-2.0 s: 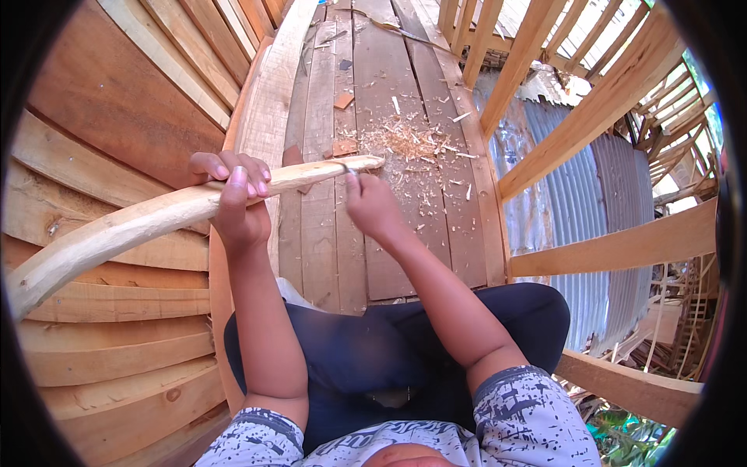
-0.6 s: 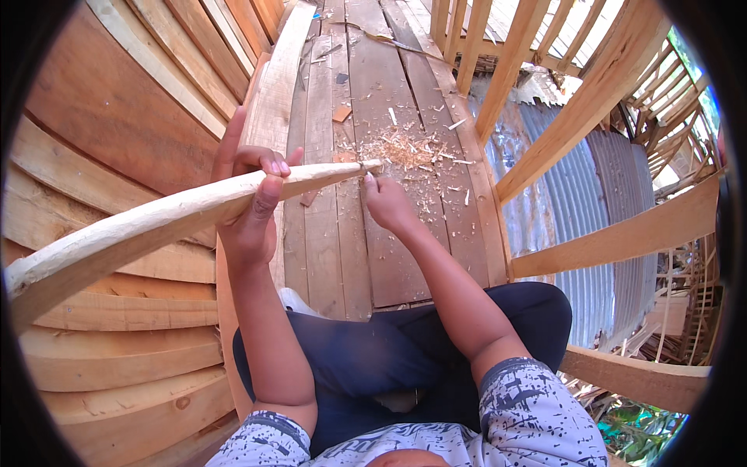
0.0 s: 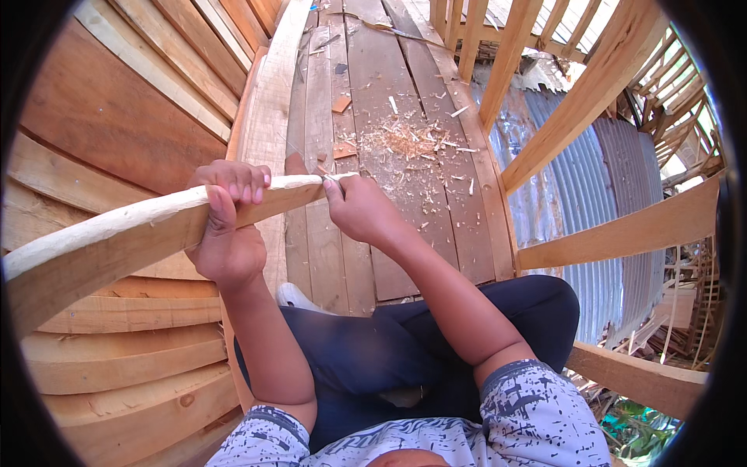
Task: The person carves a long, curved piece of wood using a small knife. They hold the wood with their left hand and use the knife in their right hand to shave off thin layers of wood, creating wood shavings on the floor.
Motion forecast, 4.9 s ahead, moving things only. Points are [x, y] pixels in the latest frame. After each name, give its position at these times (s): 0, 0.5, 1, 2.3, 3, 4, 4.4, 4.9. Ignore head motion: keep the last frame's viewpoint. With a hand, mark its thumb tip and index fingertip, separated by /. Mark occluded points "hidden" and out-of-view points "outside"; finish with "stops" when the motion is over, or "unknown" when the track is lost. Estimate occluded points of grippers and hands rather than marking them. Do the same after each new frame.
long curved piece of wood: [181, 219] [170, 219] [174, 229] [179, 243] stops
small carving knife: [323, 176] [340, 178] [360, 183] [317, 192] [332, 187] [321, 191] [312, 192] [351, 184]
left hand: [210, 186]/[227, 199] [186, 198]/[200, 208] [190, 209]/[201, 218] [201, 239]/[209, 244] [198, 250]/[203, 249] stops
right hand: [330, 182]/[343, 205] [347, 188]/[354, 206] [362, 194]/[371, 210] [322, 196]/[339, 218] [337, 195]/[347, 211] [334, 194]/[341, 211] [328, 196]/[336, 210] [352, 192]/[358, 206]

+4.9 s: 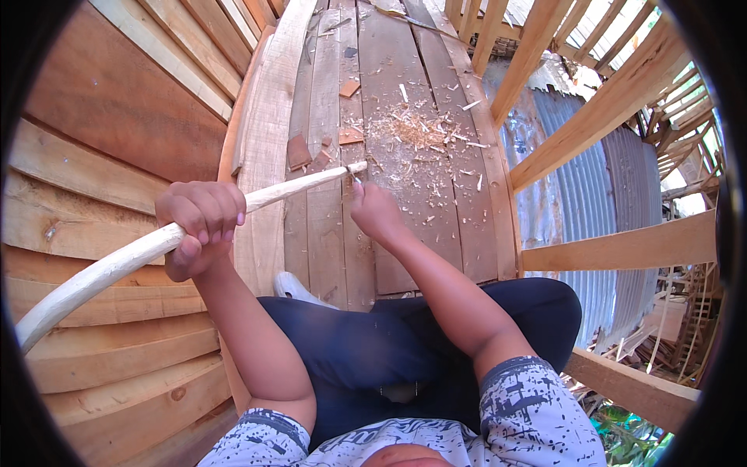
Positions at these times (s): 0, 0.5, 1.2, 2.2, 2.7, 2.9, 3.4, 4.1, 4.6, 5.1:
small carving knife: [351, 174] [328, 176] [355, 172] [316, 176] [354, 171] [324, 178] [311, 183] [314, 180] [299, 183] [336, 175]
left hand: [192, 248]/[200, 242] [187, 241]/[193, 240] [196, 239]/[202, 235] [189, 240]/[198, 236] [191, 235]/[202, 231] [193, 251]/[204, 241] [187, 238]/[187, 211] [191, 232]/[174, 169] [189, 237]/[181, 192] [194, 230]/[191, 198]
right hand: [352, 183]/[358, 197] [332, 186]/[343, 199] [355, 182]/[363, 195] [329, 187]/[338, 199] [352, 179]/[360, 196] [331, 183]/[344, 200] [323, 191]/[336, 203] [323, 190]/[334, 207] [316, 192]/[331, 212] [345, 185]/[355, 203]

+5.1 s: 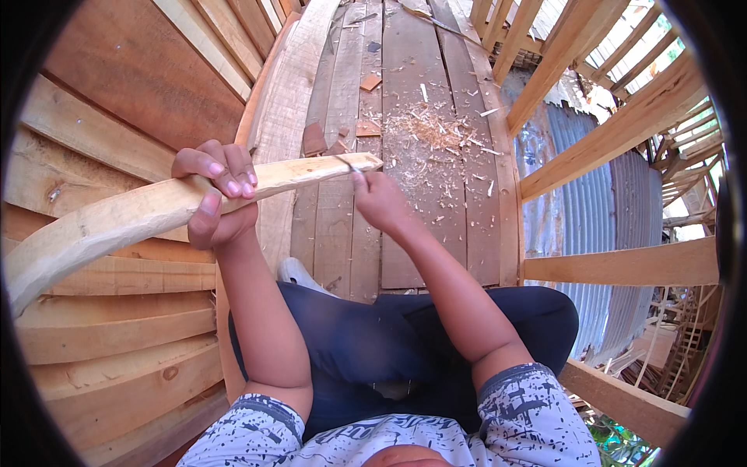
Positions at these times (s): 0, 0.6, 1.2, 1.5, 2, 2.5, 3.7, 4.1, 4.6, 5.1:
small carving knife: [350, 166] [341, 170] [340, 167] [308, 170] [362, 165] [358, 168] [366, 167] [348, 171] [314, 172] [296, 175]
right hand: [359, 176]/[366, 195] [347, 179]/[357, 199] [349, 176]/[356, 194] [333, 180]/[343, 200] [359, 176]/[367, 198] [361, 178]/[369, 195] [373, 180]/[379, 196] [362, 186]/[369, 201] [327, 181]/[340, 203] [323, 184]/[336, 200]

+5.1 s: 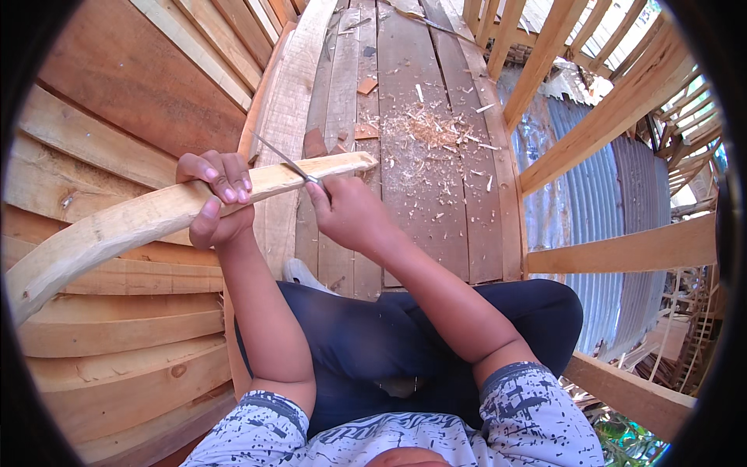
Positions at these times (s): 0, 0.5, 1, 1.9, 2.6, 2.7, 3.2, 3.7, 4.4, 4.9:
small carving knife: [301, 173] [328, 168] [328, 165] [316, 170] [352, 159] [333, 165] [299, 170] [332, 166] [304, 170] [338, 167]
right hand: [328, 181]/[341, 197] [338, 178]/[351, 195] [338, 178]/[348, 190] [328, 182]/[339, 198] [361, 175]/[367, 190] [342, 178]/[352, 196] [318, 185]/[329, 201] [332, 179]/[343, 195] [321, 183]/[332, 204] [338, 182]/[345, 201]

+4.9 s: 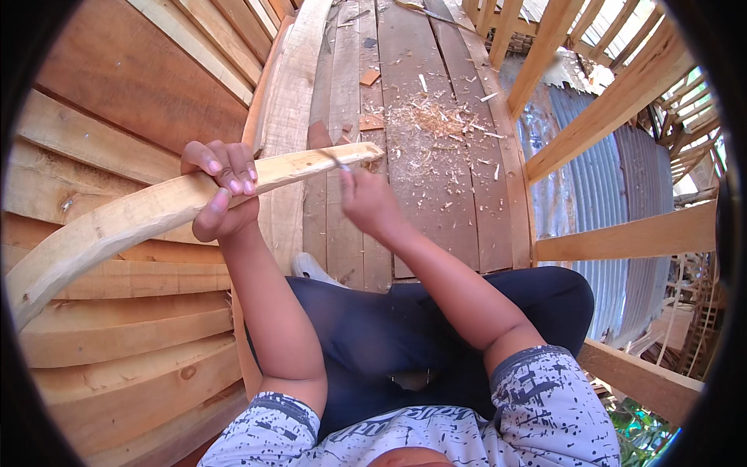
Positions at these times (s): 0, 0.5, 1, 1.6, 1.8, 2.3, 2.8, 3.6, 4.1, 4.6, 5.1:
small carving knife: [338, 162] [361, 153] [352, 157] [297, 167] [363, 158] [316, 166] [308, 165] [309, 165] [317, 164] [356, 155] [376, 153]
left hand: [221, 198]/[209, 171] [223, 180]/[213, 162] [227, 175]/[217, 163] [211, 178]/[205, 165] [215, 177]/[208, 163] [209, 181]/[203, 167] [211, 180]/[204, 164] [212, 182]/[204, 166] [214, 181]/[207, 166] [223, 190]/[213, 167] [224, 194]/[213, 168]
right hand: [340, 177]/[348, 196] [366, 168]/[373, 183] [357, 166]/[366, 182] [331, 176]/[340, 191] [368, 168]/[373, 181] [329, 178]/[340, 194] [330, 177]/[339, 191] [326, 178]/[337, 193] [335, 178]/[343, 193] [357, 172]/[364, 186] [376, 171]/[382, 183]

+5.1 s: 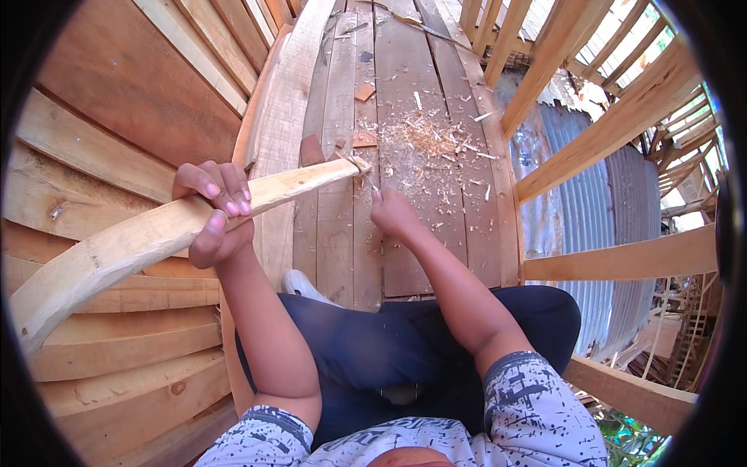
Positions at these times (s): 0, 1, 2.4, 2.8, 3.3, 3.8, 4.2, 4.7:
long curved piece of wood: [183, 222] [130, 215] [201, 161] [154, 206] [167, 238] [179, 287] [197, 298] [194, 295]
small carving knife: [364, 174] [381, 193] [416, 158] [430, 107] [413, 147] [351, 186] [323, 192] [377, 198]
left hand: [218, 222]/[206, 194] [217, 176]/[214, 182] [252, 151]/[202, 96] [198, 177]/[244, 88] [244, 213]/[246, 193] [253, 208]/[257, 232] [259, 218]/[268, 241] [237, 222]/[255, 252]
right hand: [365, 192]/[370, 204] [377, 200]/[385, 210] [420, 170]/[424, 191] [433, 141]/[431, 151] [412, 151]/[403, 179] [388, 181]/[378, 208] [374, 180]/[363, 214] [393, 192]/[384, 217]

